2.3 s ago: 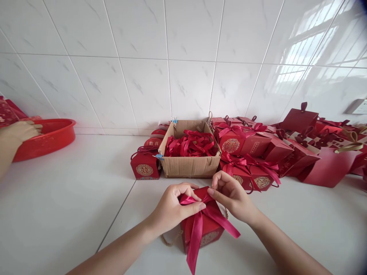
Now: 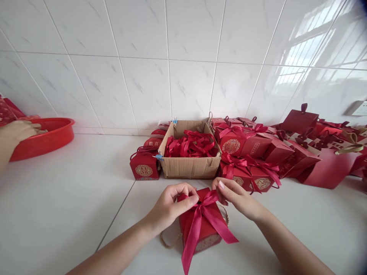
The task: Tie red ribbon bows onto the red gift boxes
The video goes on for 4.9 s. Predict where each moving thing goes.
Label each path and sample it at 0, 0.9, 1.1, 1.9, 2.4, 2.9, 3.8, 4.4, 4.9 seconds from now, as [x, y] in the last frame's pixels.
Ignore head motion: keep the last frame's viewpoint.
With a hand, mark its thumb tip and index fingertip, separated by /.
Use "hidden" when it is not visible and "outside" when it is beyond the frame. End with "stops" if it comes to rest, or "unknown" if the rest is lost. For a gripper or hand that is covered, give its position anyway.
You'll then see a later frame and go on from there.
hexagonal red gift box with gold rope handle: [201, 225] [204, 228] [204, 228] [202, 229] [199, 233] [199, 232] [277, 156] [274, 158] [269, 157]
red satin ribbon bow: [200, 205] [205, 209] [205, 209] [203, 210] [200, 213] [199, 214] [283, 143] [277, 143] [272, 141]
left hand: [198, 196]/[181, 205] [203, 208]/[183, 209] [202, 207]/[182, 208] [201, 208]/[181, 209] [195, 194]/[193, 207] [180, 181]/[186, 201] [191, 187]/[197, 198] [193, 189]/[198, 201] [198, 194]/[197, 201]
right hand: [216, 185]/[216, 196] [211, 193]/[224, 201] [211, 192]/[223, 201] [211, 193]/[224, 202] [216, 194]/[223, 201] outside/[215, 196] [280, 167]/[287, 146] [278, 168]/[280, 152] [278, 174]/[322, 158]

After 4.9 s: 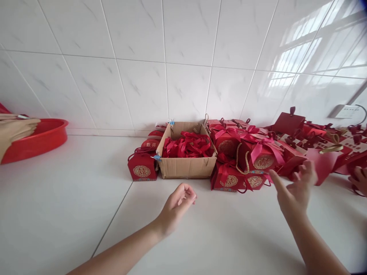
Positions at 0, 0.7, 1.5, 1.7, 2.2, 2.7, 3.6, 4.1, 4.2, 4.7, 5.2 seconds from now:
small red gift box with gold emblem: [143, 167] [143, 167] [144, 168] [138, 170] [130, 163] [130, 163] [130, 163] [130, 163] [130, 163] [130, 163] [139, 152]
red gift box with arched flaps and Chinese lettering: [150, 145] [150, 145] [150, 145] [150, 145] [150, 145] [150, 145] [108, 125] [134, 258] [154, 257] [169, 203] [169, 203]
red gift box with arched flaps and cord handle: [156, 134] [156, 134] [156, 134] [156, 134] [156, 134] [156, 134] [137, 104] [151, 204] [174, 208] [206, 207] [206, 207]
left hand: [195, 193]/[194, 199] [152, 172]/[134, 161] [141, 155]/[139, 152] [130, 159]/[113, 151] [131, 143]/[123, 135] [155, 134]/[154, 131] [118, 95]/[109, 93] [148, 237]/[133, 252] [160, 238]/[155, 246] [149, 170]/[154, 153] [139, 159]/[130, 147]
right hand: [269, 172]/[305, 157] [206, 198]/[203, 186] [209, 197]/[207, 180] [211, 194]/[211, 176] [213, 192]/[212, 173] [215, 188]/[214, 171] [218, 188]/[217, 170] [219, 188]/[218, 171] [219, 187]/[219, 171] [232, 181]/[227, 169] [225, 184]/[219, 173]

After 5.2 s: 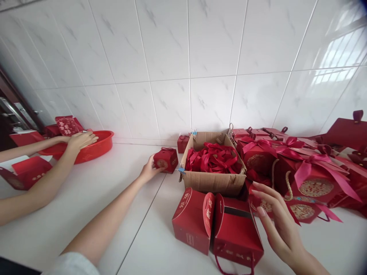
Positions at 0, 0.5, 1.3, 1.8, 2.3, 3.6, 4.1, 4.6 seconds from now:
small red gift box with gold emblem: [166, 160] [178, 150] stops
red gift box with arched flaps and Chinese lettering: [194, 219] [194, 219] [149, 202] [174, 163] stops
red gift box with arched flaps and cord handle: [236, 233] [236, 233] [230, 243] [222, 230] [174, 214] [167, 181] stops
red gift box with white-backed arched flaps: [183, 144] [183, 144] [183, 144] [183, 144] [183, 144] [181, 138] [123, 163] [142, 227]
left hand: [165, 167]/[158, 154] [163, 165]/[160, 159] [139, 213]/[137, 190] [166, 161]/[167, 157] [164, 228]/[165, 204] [179, 134]/[178, 133] [112, 156]/[110, 156] [117, 224]/[126, 208]
right hand: [260, 208]/[252, 194] [251, 225]/[243, 199] outside/[231, 211] [252, 257]/[236, 194] outside/[195, 254] unknown

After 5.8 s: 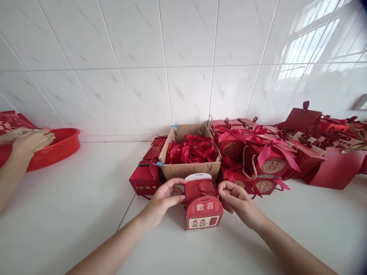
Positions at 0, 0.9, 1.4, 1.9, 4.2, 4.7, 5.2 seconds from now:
long red satin ribbon: hidden hidden hidden hidden [174, 192] [182, 197] [196, 207]
left hand: [185, 195]/[186, 185] [166, 202]/[174, 205] [174, 208]/[177, 213] [176, 208]/[175, 210] unknown
right hand: [220, 190]/[221, 195] [241, 172]/[241, 172] [204, 153]/[205, 154] [203, 152]/[203, 157] [230, 143]/[230, 144] [215, 150]/[203, 136] [212, 142]/[199, 148]

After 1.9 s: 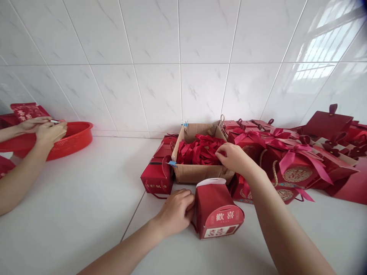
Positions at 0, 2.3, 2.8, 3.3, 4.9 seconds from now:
red gift box with white-backed arched flaps: [217, 210] [224, 206] [224, 206] [224, 206] [238, 207]
long red satin ribbon: hidden [189, 193] [201, 201] [224, 216] hidden
right hand: [217, 153]/[217, 159] [252, 146]/[251, 146] [237, 152]/[223, 136] [245, 144]/[225, 149] unknown

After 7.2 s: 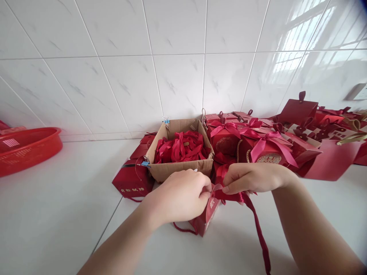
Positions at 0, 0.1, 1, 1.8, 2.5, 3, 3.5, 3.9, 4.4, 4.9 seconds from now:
red gift box with white-backed arched flaps: [205, 211] [205, 211] [204, 212] [202, 211] [199, 207] [196, 205] [194, 205] [195, 207] [193, 209] [194, 210]
long red satin ribbon: [244, 198] [244, 198] [237, 199] [237, 198] [217, 204] [229, 185] [231, 212] [213, 207] [213, 205] [214, 204]
left hand: [209, 194]/[199, 204] [207, 194]/[198, 204] [205, 197]/[197, 205] [206, 188]/[194, 202] [200, 159]/[197, 170] [191, 175]/[178, 185] [182, 180]/[172, 188] [181, 182]/[176, 189] [179, 186]/[170, 187] [176, 191]/[169, 191]
right hand: [224, 194]/[246, 196] [224, 193]/[246, 196] [225, 194]/[234, 197] [219, 193]/[236, 196] [207, 181]/[216, 185] [279, 145]/[276, 162] [282, 150]/[268, 175] [197, 182]/[214, 188] [198, 186]/[213, 189] [198, 186]/[210, 189]

